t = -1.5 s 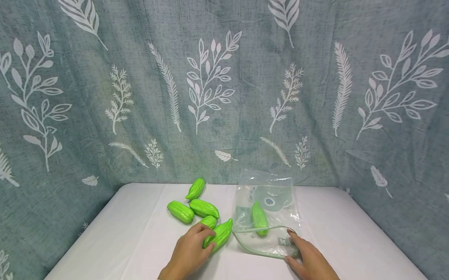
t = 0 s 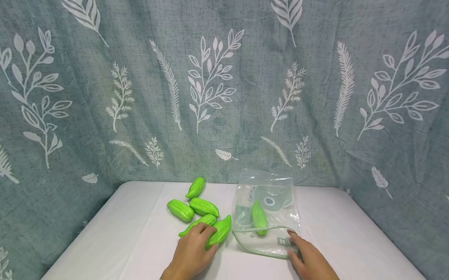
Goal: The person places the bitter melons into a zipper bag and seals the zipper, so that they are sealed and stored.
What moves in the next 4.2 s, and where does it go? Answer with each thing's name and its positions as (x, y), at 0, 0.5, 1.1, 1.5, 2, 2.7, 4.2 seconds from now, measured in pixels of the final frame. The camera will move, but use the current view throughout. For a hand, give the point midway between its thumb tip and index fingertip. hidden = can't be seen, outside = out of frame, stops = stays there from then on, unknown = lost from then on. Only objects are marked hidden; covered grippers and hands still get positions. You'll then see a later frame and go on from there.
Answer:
green bitter melon: (219, 233) (218, 227) (216, 223) (216, 220) (219, 220) (228, 223) (246, 239)
left hand: (222, 233) (222, 227) (220, 223) (220, 223) (222, 223) (230, 228) (243, 241)

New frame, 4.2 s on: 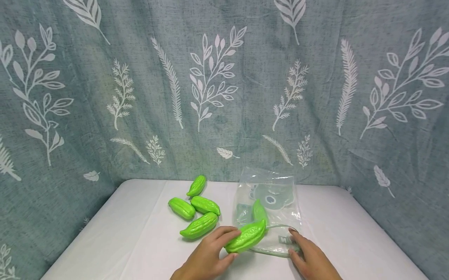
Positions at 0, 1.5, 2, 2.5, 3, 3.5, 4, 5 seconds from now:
green bitter melon: (248, 237) (251, 246) (252, 245) (263, 248) (267, 247) (271, 246) (271, 243) (274, 238)
left hand: (245, 240) (249, 249) (250, 248) (260, 250) (267, 248) (269, 247) (270, 244) (276, 241)

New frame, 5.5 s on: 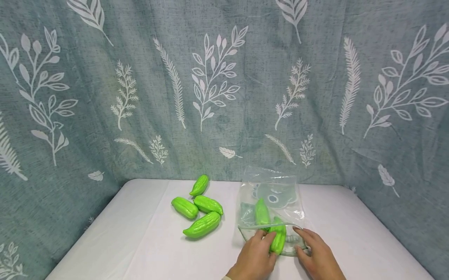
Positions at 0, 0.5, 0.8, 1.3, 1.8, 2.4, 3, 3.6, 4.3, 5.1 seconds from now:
green bitter melon: (278, 236) (278, 237) (277, 238) (277, 236) (278, 234) (279, 231) (279, 227) (278, 226) (277, 224) (275, 220)
left hand: (278, 238) (279, 239) (280, 244) (283, 251) (285, 249) (288, 248) (288, 244) (289, 248) (297, 254) (293, 255)

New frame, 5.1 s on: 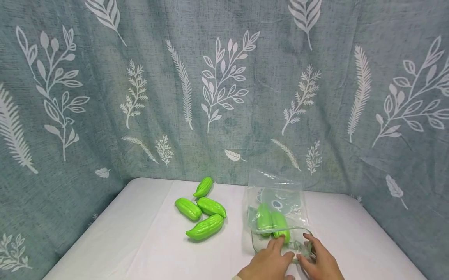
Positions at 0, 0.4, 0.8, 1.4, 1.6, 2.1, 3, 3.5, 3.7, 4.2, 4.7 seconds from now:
left hand: (297, 262) (295, 257) (294, 252) (295, 257) (291, 257) (277, 252) (248, 234) (237, 227) (231, 222) (211, 215) (206, 216)

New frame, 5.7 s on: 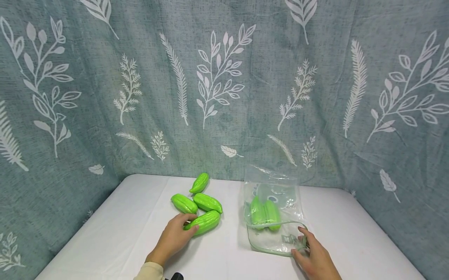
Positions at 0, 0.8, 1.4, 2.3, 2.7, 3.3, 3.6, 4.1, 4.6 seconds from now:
green bitter melon: (204, 222) (205, 224) (209, 223) (214, 220) (218, 221) (219, 222) (219, 222) (222, 222) (226, 224)
left hand: (205, 219) (206, 220) (209, 219) (215, 216) (217, 217) (219, 217) (220, 218) (223, 219) (227, 223)

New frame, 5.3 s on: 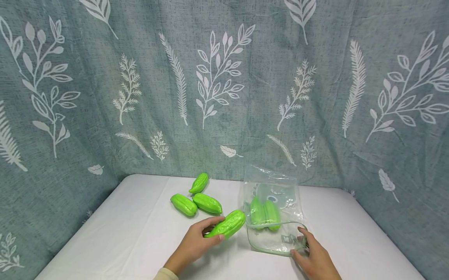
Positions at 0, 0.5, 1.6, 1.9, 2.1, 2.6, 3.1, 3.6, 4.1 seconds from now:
green bitter melon: (228, 226) (230, 226) (249, 242) (250, 243) (253, 245) (260, 249) (265, 248) (271, 246) (276, 244)
left hand: (230, 222) (232, 223) (248, 239) (250, 242) (254, 243) (259, 248) (266, 248) (273, 247) (279, 244)

